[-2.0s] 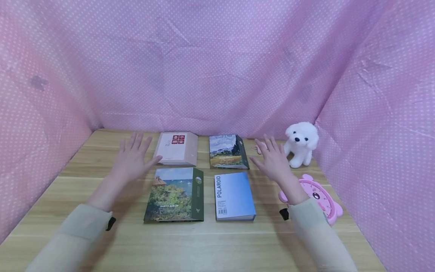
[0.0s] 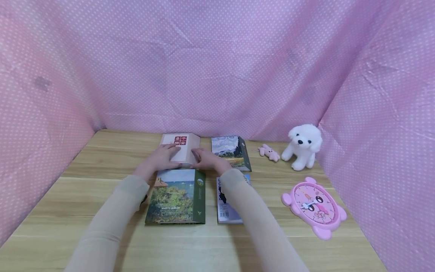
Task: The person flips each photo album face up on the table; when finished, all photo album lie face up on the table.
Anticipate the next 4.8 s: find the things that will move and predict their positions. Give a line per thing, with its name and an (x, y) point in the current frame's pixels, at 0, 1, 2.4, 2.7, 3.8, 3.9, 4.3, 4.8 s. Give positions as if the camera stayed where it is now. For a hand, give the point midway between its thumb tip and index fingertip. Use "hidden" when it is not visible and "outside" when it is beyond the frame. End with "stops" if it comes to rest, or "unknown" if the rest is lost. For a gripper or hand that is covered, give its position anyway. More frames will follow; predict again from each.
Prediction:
pale pink photo album with red characters: (179, 150) (182, 147) (186, 141) (185, 141) (184, 146) (184, 146) (183, 147) (180, 149)
left hand: (177, 155) (179, 153) (180, 133) (178, 134) (168, 143) (168, 144) (166, 148) (162, 151)
right hand: (188, 158) (189, 152) (186, 140) (185, 145) (190, 158) (191, 158) (191, 160) (194, 158)

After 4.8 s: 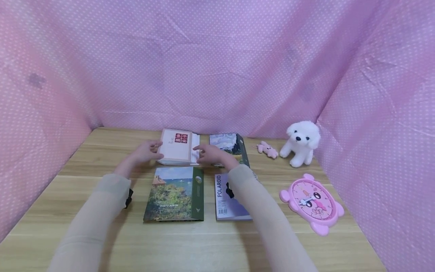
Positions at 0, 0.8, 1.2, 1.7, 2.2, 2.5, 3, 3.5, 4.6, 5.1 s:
left hand: (160, 149) (191, 140) (212, 151) (217, 157) (214, 159) (214, 160) (217, 157) (224, 149) (230, 135) (222, 139)
right hand: (192, 155) (214, 141) (235, 146) (242, 157) (241, 158) (241, 154) (241, 150) (242, 145) (234, 148) (234, 156)

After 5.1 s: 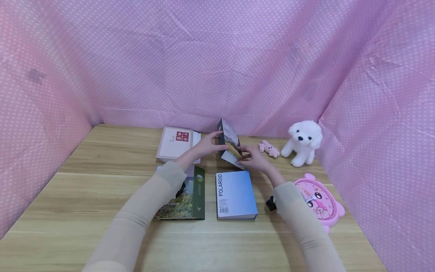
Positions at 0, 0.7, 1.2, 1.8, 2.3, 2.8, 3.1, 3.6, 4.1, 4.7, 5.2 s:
green photo album with coastal painting: (177, 193) (177, 193) (177, 193) (177, 193) (177, 193) (176, 193) (176, 193) (178, 194) (184, 193) (190, 190) (195, 186)
left hand: (224, 138) (219, 146) (214, 153) (202, 156) (190, 169) (188, 174) (188, 175) (189, 173) (189, 168) (191, 163) (192, 159)
right hand: (236, 155) (236, 158) (237, 161) (234, 163) (212, 187) (194, 209) (195, 209) (195, 207) (196, 203) (198, 197) (198, 194)

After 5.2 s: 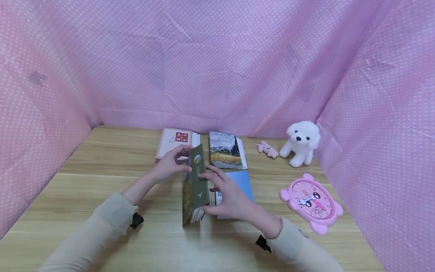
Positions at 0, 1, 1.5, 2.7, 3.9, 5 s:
green photo album with coastal painting: (194, 186) (181, 187) (178, 189) (173, 196) stops
left hand: (191, 159) (175, 159) (165, 163) (159, 175) (193, 167) (227, 183)
right hand: (197, 193) (181, 196) (178, 204) (183, 212) (222, 198) (250, 198)

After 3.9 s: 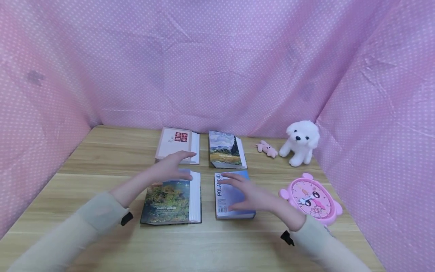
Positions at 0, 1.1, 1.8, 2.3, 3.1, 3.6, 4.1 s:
blue Polaroid photo album: (235, 195) (235, 195) (234, 195) (233, 192) (235, 189) (240, 187) (239, 188)
left hand: (192, 166) (226, 182) (227, 183) (227, 179) (232, 170) (235, 163) (232, 165)
right hand: (221, 197) (250, 198) (248, 198) (246, 195) (244, 189) (244, 189) (239, 192)

